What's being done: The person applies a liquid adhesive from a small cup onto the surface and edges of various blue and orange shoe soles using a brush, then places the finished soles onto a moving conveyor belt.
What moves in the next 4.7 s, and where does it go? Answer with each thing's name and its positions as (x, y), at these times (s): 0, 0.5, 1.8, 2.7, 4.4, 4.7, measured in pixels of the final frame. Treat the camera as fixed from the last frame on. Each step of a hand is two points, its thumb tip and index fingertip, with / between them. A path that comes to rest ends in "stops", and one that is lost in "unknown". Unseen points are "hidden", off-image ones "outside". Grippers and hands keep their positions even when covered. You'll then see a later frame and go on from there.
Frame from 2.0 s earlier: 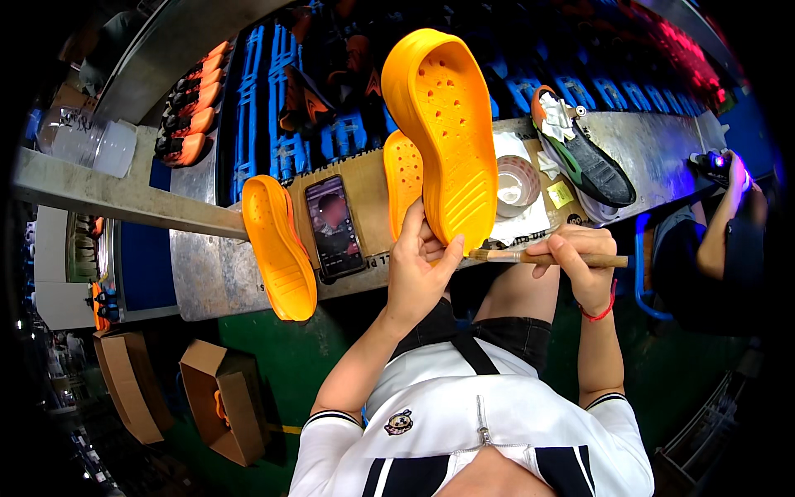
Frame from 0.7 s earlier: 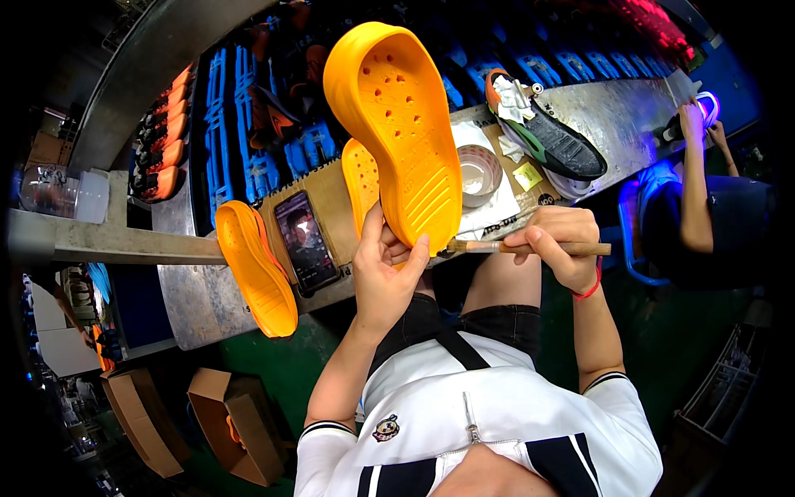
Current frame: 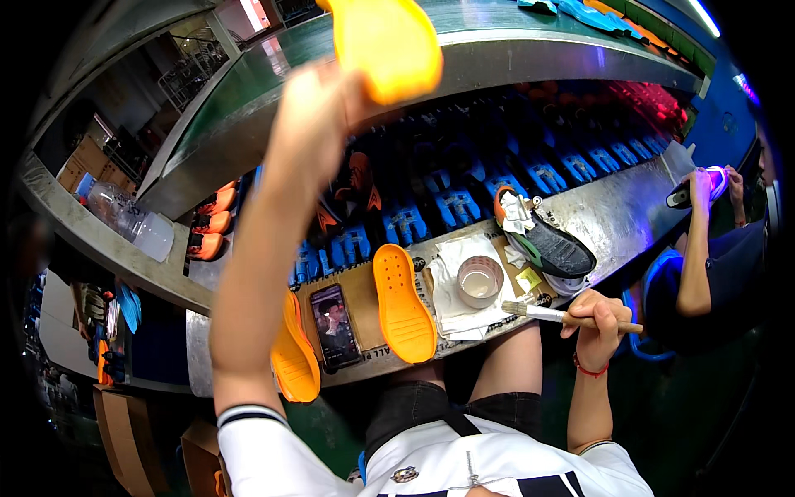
wooden-handled glue brush: (571, 318) (534, 311) (528, 309) (512, 332) (518, 338) (515, 338)
orange shoe sole with darker rim: (294, 348) (294, 348) (406, 254) (412, 245) stops
left hand: (375, 81)/(365, 70) (291, 318)/(264, 303) (426, 327)/(406, 291) (435, 323)/(415, 291) stops
right hand: (599, 307)/(571, 309) (546, 297)/(526, 302) (543, 290)/(525, 300) (521, 315)/(503, 324) (528, 318)/(511, 328) (521, 325)/(504, 335)

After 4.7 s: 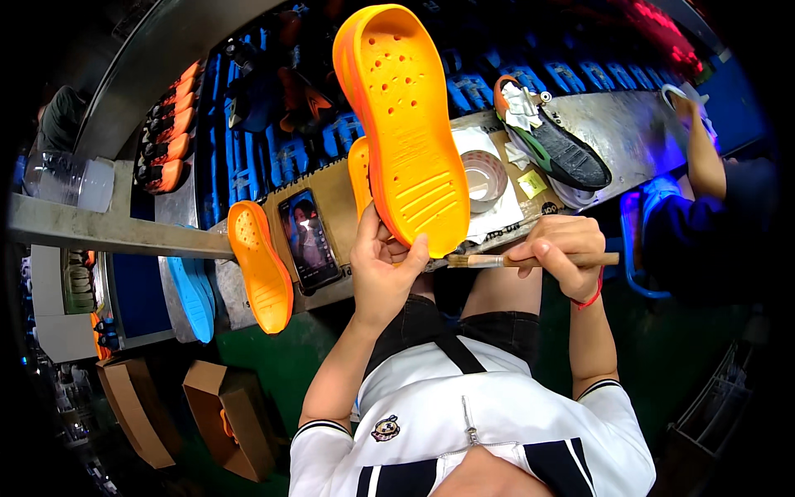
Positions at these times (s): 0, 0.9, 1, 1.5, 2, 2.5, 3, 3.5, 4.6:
wooden-handled glue brush: (532, 260) (546, 257) (578, 244) (547, 209) (532, 187) (553, 196) (555, 201) (515, 250) (526, 243)
orange shoe sole with darker rim: (405, 130) (395, 120) (338, 86) outside outside outside outside hidden hidden
orange shoe sole with darker rim: (360, 176) (360, 176) (360, 176) (360, 176) (371, 199) (370, 163) (365, 155) (374, 147) (385, 141)
left hand: (426, 235)/(397, 191) (413, 239)/(372, 190) (370, 221)/(308, 164) (354, 156)/(331, 132) (357, 248)/(358, 226) (397, 237)/(367, 202) (389, 234)/(364, 202) (403, 232)/(378, 198) (407, 235)/(384, 199)
right hand: (541, 243)/(519, 254) (562, 240)/(536, 245) (610, 234)/(577, 230) (551, 198)/(536, 201) (529, 172)/(516, 177) (561, 180)/(542, 185) (572, 187)/(548, 188) (519, 229)/(498, 237) (527, 222)/(511, 236)

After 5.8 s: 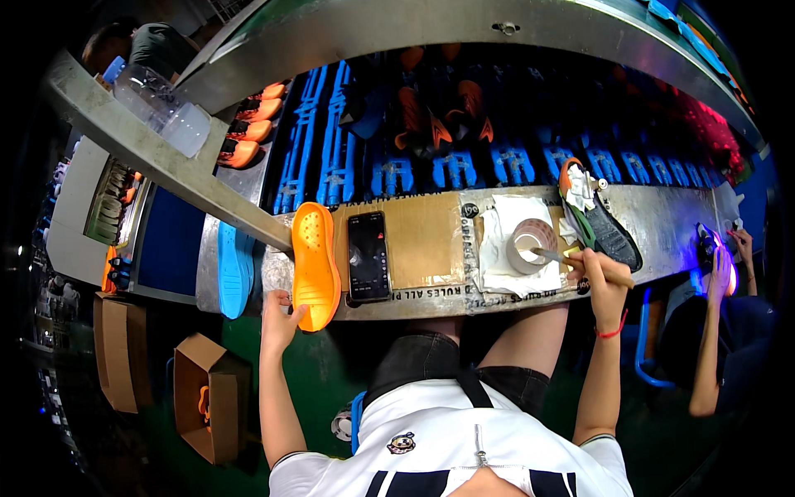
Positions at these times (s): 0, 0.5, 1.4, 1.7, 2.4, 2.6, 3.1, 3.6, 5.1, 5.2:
wooden-handled glue brush: (581, 266) (571, 253) (564, 297) (566, 293) (560, 302) (566, 295) (564, 304) (592, 300) (631, 265) (634, 261)
orange shoe sole: (316, 266) (387, 221) (471, 180) (479, 176) (482, 178) (483, 178) (482, 177) (487, 165) outside outside
left hand: (302, 306)/(287, 298) (396, 289)/(388, 249) (483, 266)/(472, 231) (486, 269)/(477, 234) (487, 269)/(477, 234) (486, 271)/(476, 236) (486, 272)/(475, 235) (485, 271)/(460, 220) outside outside
right hand: (588, 251)/(574, 256) (568, 239)/(559, 245) (573, 281)/(555, 287) (572, 277)/(555, 282) (570, 286)/(552, 293) (575, 281)/(558, 288) (573, 290)/(555, 296) (607, 290)/(586, 291) (646, 257)/(626, 256) (650, 252)/(630, 253)

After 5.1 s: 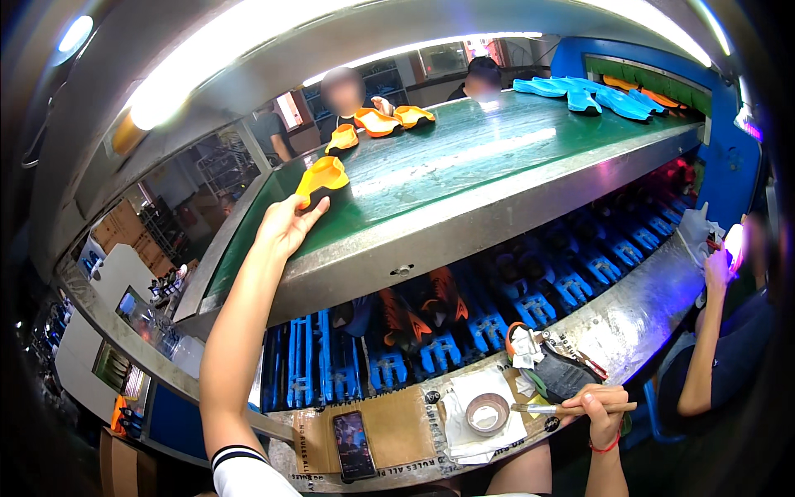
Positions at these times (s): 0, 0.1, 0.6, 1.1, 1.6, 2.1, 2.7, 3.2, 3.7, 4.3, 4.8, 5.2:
wooden-handled glue brush: (573, 409) (575, 405) (559, 416) (514, 455) (499, 480) (516, 464) (535, 434) (518, 413) (527, 420) (501, 464) (511, 462) (508, 466)
orange shoe sole: (322, 179) (312, 166) (290, 170) hidden hidden hidden hidden hidden hidden hidden hidden hidden
blue shoe sole: (237, 456) (237, 456) (237, 456) (237, 456) (245, 454) (364, 462) (416, 422) (404, 420) (396, 397) (397, 381) (404, 382) (409, 383)
blue shoe sole: hidden hidden hidden hidden (254, 459) (324, 459) (379, 409) stops
left hand: (304, 196)/(306, 197) (293, 181)/(298, 183) (237, 219)/(235, 200) (220, 482)/(215, 484) (245, 481)/(255, 481) outside/(366, 490) (414, 470)/(406, 466) (380, 453)/(374, 449) (413, 459)/(393, 425) (427, 454)/(394, 424) (432, 456)/(399, 424) (434, 457)/(401, 425)
right hand: (587, 396)/(568, 402) (589, 391)/(571, 398) (569, 404)/(552, 411) (526, 438)/(510, 447) (508, 467)/(492, 473) (524, 450)/(508, 457) (541, 421)/(527, 426) (514, 406)/(508, 408) (526, 409)/(517, 413) (506, 453)/(493, 459) (513, 451)/(501, 458) (512, 456)/(499, 463)

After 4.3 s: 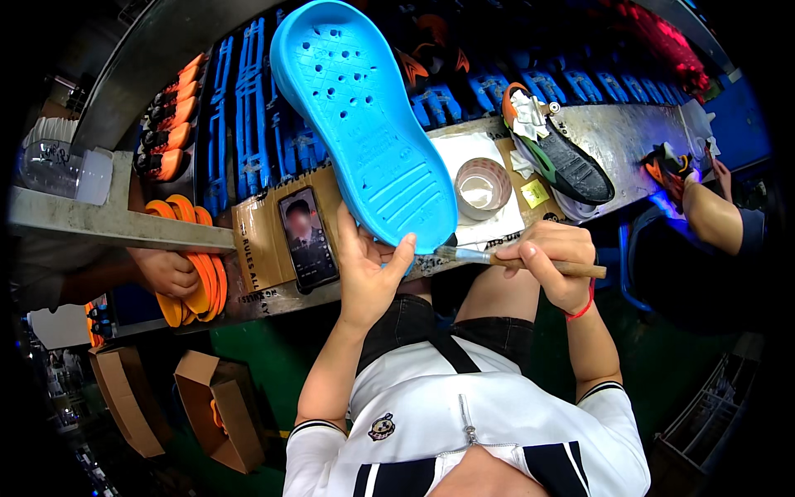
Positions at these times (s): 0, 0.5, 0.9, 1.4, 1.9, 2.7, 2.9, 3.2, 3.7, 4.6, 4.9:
wooden-handled glue brush: (520, 261) (536, 260) (531, 266) (545, 262) (587, 255) (558, 222) (539, 196) (523, 195) (556, 238) (522, 267) (527, 265)
blue shoe sole: (366, 128) (376, 128) (384, 126) (384, 126) (378, 98) outside stops
blue shoe sole: (343, 160) (343, 160) (343, 160) (343, 160) (343, 160) (343, 160) (380, 202) (370, 194) (360, 150) (370, 137) (375, 136)
left hand: (412, 235)/(364, 188) (419, 239)/(371, 186) (423, 241)/(375, 187) (424, 245)/(375, 189) (410, 245)/(350, 170) (372, 257)/(340, 233) (378, 256)/(346, 231) (364, 252)/(358, 222) (405, 234)/(377, 197) (418, 243)/(387, 203) (418, 246)/(391, 207)
right hand: (529, 244)/(509, 252) (540, 243)/(522, 252) (537, 251)/(518, 259) (552, 245)/(533, 253) (617, 249)/(588, 244) (567, 208)/(545, 215) (536, 181)/(523, 186) (522, 183)/(511, 187) (563, 219)/(537, 224) (527, 251)/(510, 259) (526, 254)/(509, 262)

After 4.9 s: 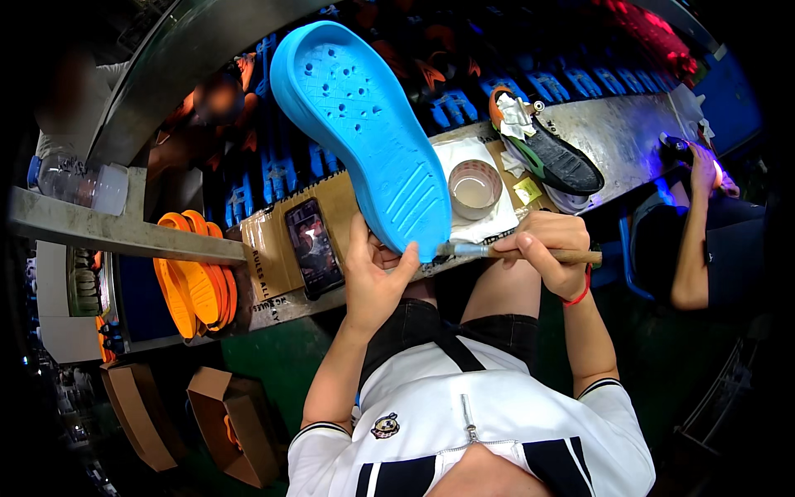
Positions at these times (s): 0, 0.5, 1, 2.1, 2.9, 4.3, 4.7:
wooden-handled glue brush: (520, 252) (514, 254) (508, 273) (599, 242) (539, 143) (508, 177) (508, 177)
blue shoe sole: (368, 142) (371, 140) (369, 133) outside outside hidden hidden
left hand: (415, 243)/(388, 208) (419, 247)/(391, 213) (404, 246)/(362, 206) (332, 269)/(325, 242) (323, 310)/(320, 296) (187, 306)/(194, 305) (196, 312)/(204, 307)
right hand: (518, 241)/(503, 251) (525, 240)/(510, 249) (537, 236)/(515, 243) (591, 207)/(557, 197) (544, 142)/(540, 129) (221, 299)/(247, 274) (229, 292)/(242, 281)

